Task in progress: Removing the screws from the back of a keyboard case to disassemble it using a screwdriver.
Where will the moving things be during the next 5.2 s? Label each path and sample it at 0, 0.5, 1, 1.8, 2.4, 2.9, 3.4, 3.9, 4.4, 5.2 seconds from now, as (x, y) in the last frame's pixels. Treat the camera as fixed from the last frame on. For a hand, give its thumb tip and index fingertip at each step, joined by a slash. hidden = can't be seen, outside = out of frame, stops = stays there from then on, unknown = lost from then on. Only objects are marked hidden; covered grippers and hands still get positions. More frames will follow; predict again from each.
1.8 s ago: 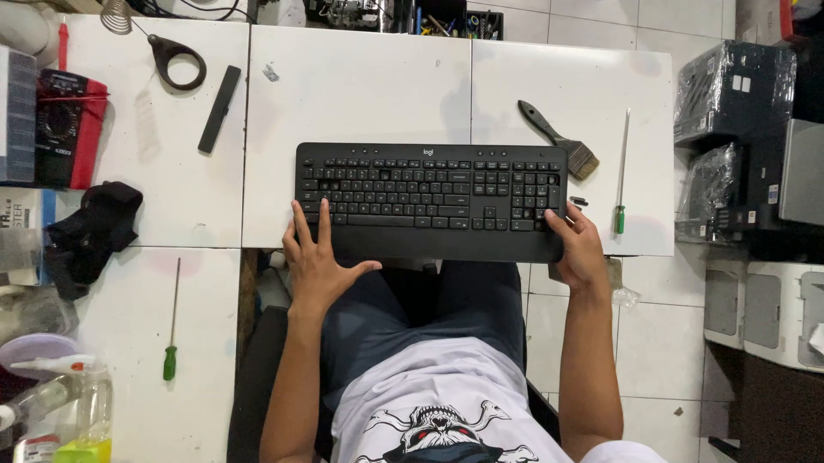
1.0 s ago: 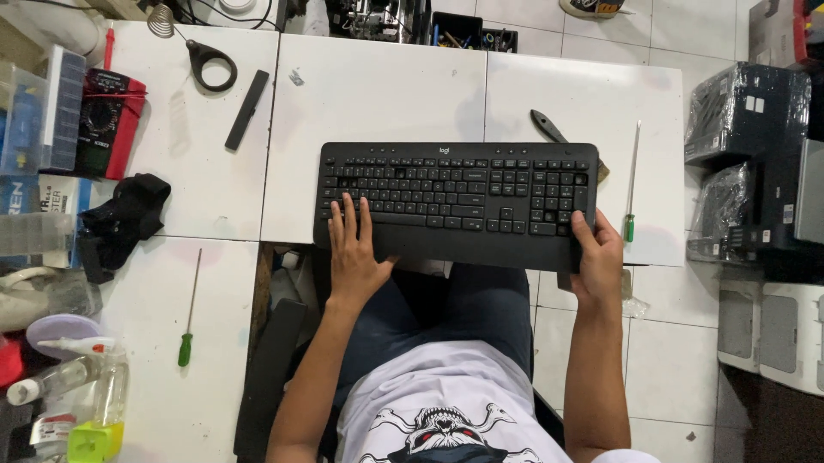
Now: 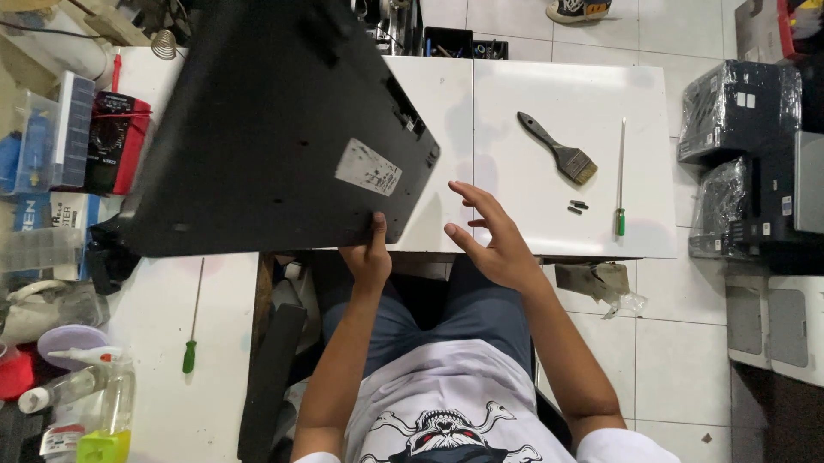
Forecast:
black keyboard: (354, 148) (376, 171) (407, 184) (409, 188) (406, 188) (407, 191) (427, 191) stops
long green-handled screwdriver: (622, 179) (622, 179) (622, 179) (622, 179) (622, 179) (621, 179) (654, 181) (567, 145) (434, 125) (609, 99)
left hand: (380, 217)/(362, 199) (406, 214)/(401, 203) (450, 227)/(439, 218) (451, 247)/(454, 247) (315, 213)/(308, 200) (328, 219)/(295, 196) (336, 217)/(304, 192) (349, 186)/(340, 164) (414, 187)/(405, 161) (222, 243)/(209, 222)
right hand: (448, 233)/(451, 184) (505, 189)/(533, 169) (522, 178)/(543, 162) (506, 186)/(532, 162) (564, 206)/(563, 195) (612, 224)/(629, 210) (692, 215)/(685, 216) (625, 137)/(626, 126) (470, 101)/(459, 93) (602, 93)/(609, 91)

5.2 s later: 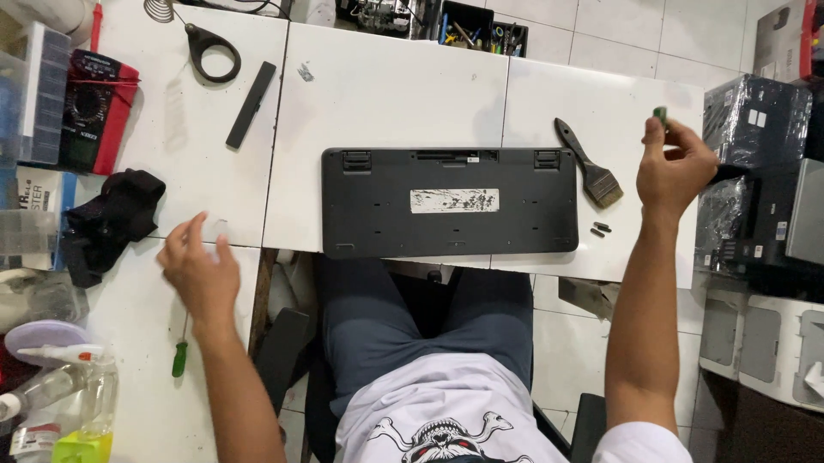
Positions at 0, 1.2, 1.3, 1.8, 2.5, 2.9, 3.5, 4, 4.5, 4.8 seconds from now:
long green-handled screwdriver: (659, 126) (652, 218) stops
thin green-handled screwdriver: (183, 334) (217, 294) (238, 272) (477, 222) (484, 144) (474, 140) (472, 136) (461, 144) (463, 138) (468, 139)
left hand: (219, 240)/(205, 216) (199, 248)/(195, 231) (228, 234)/(218, 214) (405, 219)/(397, 197) (420, 226)/(411, 197) (420, 226)/(410, 197) (420, 226)/(411, 198) (420, 225)/(410, 198) (449, 129)/(469, 108) (461, 129)/(468, 112)
right hand: (652, 119)/(658, 116) (559, 198)/(570, 185) (491, 234)/(492, 219) (496, 217)/(477, 211) (480, 129)/(470, 131) (468, 125)/(458, 129) (466, 124)/(455, 131) (451, 135)/(439, 148) (448, 137)/(447, 150) (438, 142)/(456, 123)

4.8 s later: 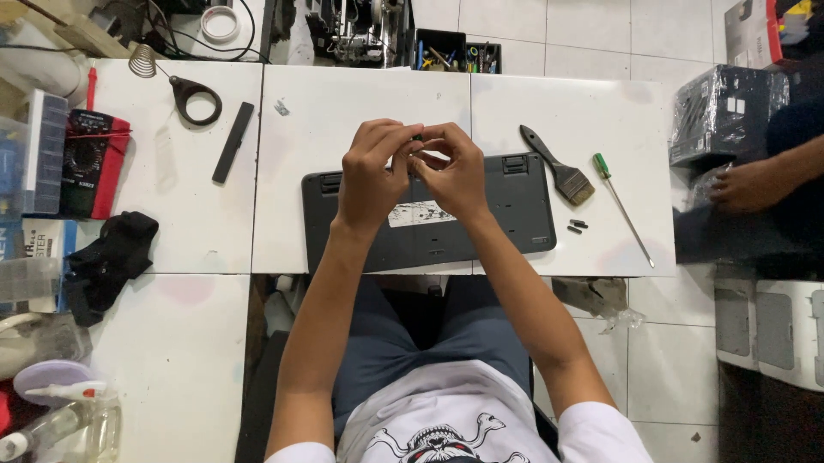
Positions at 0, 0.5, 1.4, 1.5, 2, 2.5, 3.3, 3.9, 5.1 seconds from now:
thin green-handled screwdriver: (415, 149) (413, 154) (414, 147) (415, 147) (420, 146) (434, 149) (434, 153) (435, 153) (420, 149)
left hand: (418, 142)/(422, 127) (421, 142)/(418, 126) (435, 138)/(420, 122) (426, 133)/(423, 121) (429, 138)/(424, 121) (398, 167)/(402, 158) (407, 189)/(407, 177) (408, 185)/(408, 176) (430, 145)/(432, 127)
right hand: (401, 157)/(416, 137) (418, 154)/(402, 141) (410, 149)/(411, 120) (410, 156)/(411, 114) (411, 160)/(408, 119) (435, 139)/(435, 113) (436, 139)/(437, 114) (437, 139)/(436, 115) (417, 157)/(418, 122)

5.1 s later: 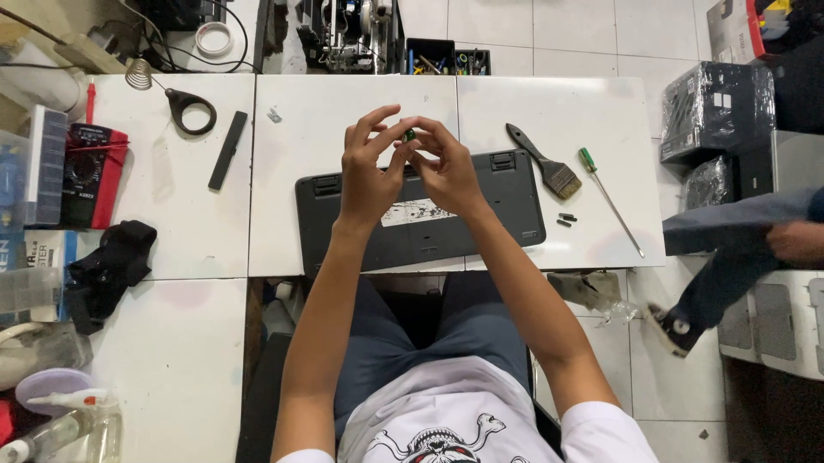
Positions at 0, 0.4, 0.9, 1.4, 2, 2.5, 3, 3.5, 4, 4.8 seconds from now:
thin green-handled screwdriver: (406, 147) (420, 149) (426, 153) (466, 169) (483, 173) (475, 181) (474, 182) (467, 183) (473, 179) (467, 185)
left hand: (416, 142)/(416, 125) (397, 140)/(395, 135) (399, 183)/(403, 179) (393, 177)/(399, 170) (395, 180)/(401, 173) (408, 178)/(408, 183) (404, 181)/(403, 185) (397, 183)/(399, 186) (402, 183)/(404, 188) (437, 190)/(441, 179)
right hand: (404, 155)/(403, 121) (410, 145)/(410, 121) (422, 143)/(424, 121) (471, 155)/(477, 136) (486, 165)/(492, 146) (477, 173)/(476, 154) (478, 172)/(493, 144) (460, 173)/(470, 180) (474, 164)/(484, 163) (468, 168)/(471, 151)

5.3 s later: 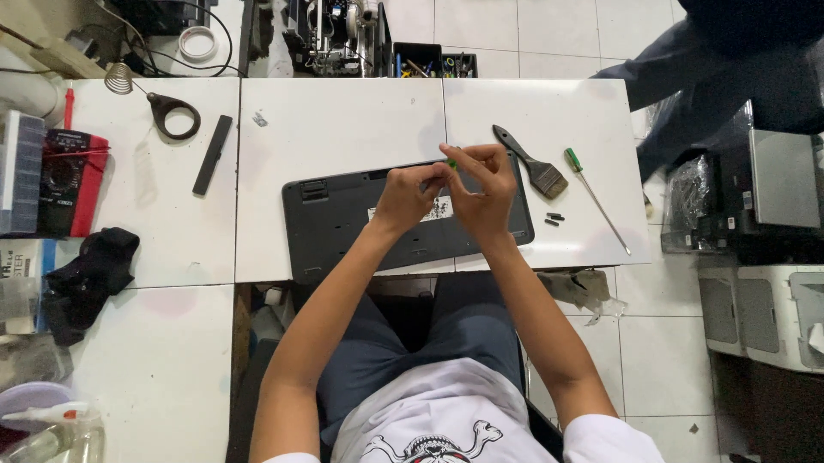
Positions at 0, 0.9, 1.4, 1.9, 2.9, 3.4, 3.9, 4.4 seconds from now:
thin green-handled screwdriver: (443, 177) (483, 173) (524, 177) (513, 177) (535, 182) (516, 190) (503, 184) (497, 186)
left hand: (445, 177)/(450, 175) (429, 204)/(432, 202) (432, 191)/(439, 189) (429, 203)/(434, 205) (523, 177)/(536, 163) (530, 182)/(526, 173) (523, 181)/(507, 171) (519, 185)/(505, 170)
right hand: (441, 163)/(445, 143) (500, 157)/(516, 132) (541, 162)/(561, 141) (530, 162)/(547, 140) (523, 184)/(545, 165) (507, 180)/(520, 185) (484, 190)/(498, 169) (482, 190)/(504, 158)

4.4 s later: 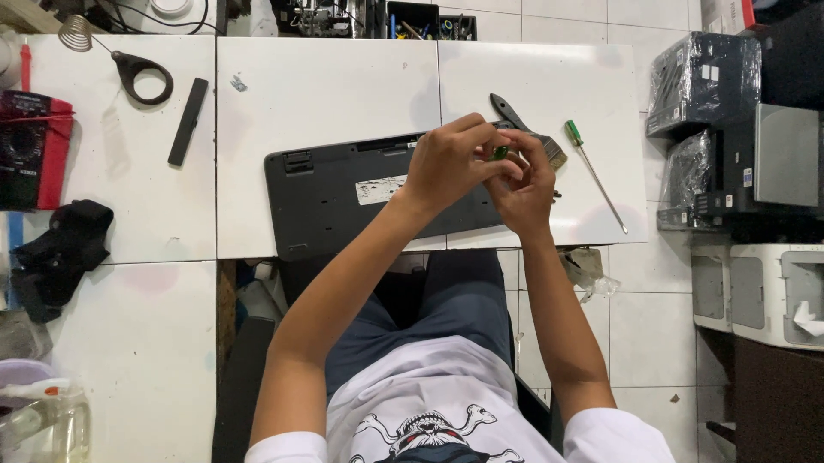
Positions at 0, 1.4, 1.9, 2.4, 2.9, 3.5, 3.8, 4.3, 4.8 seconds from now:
thin green-handled screwdriver: (493, 161) (531, 161) (522, 160) (459, 149) (446, 155) (449, 153) (447, 150) (443, 147) (467, 142)
left hand: (516, 160)/(502, 145) (460, 183)/(465, 183) (387, 114)/(383, 116) (361, 121)/(363, 119) (407, 152)/(415, 143) (422, 178)/(424, 171) (423, 180)/(425, 171) (423, 179)/(424, 172) (425, 170)/(424, 167)
right hand: (477, 166)/(501, 131) (541, 152)/(565, 134) (532, 154)/(553, 136) (465, 141)/(478, 120) (453, 149)/(455, 128) (460, 145)/(461, 125) (457, 144)/(458, 116) (449, 139)/(452, 113) (481, 134)/(494, 104)

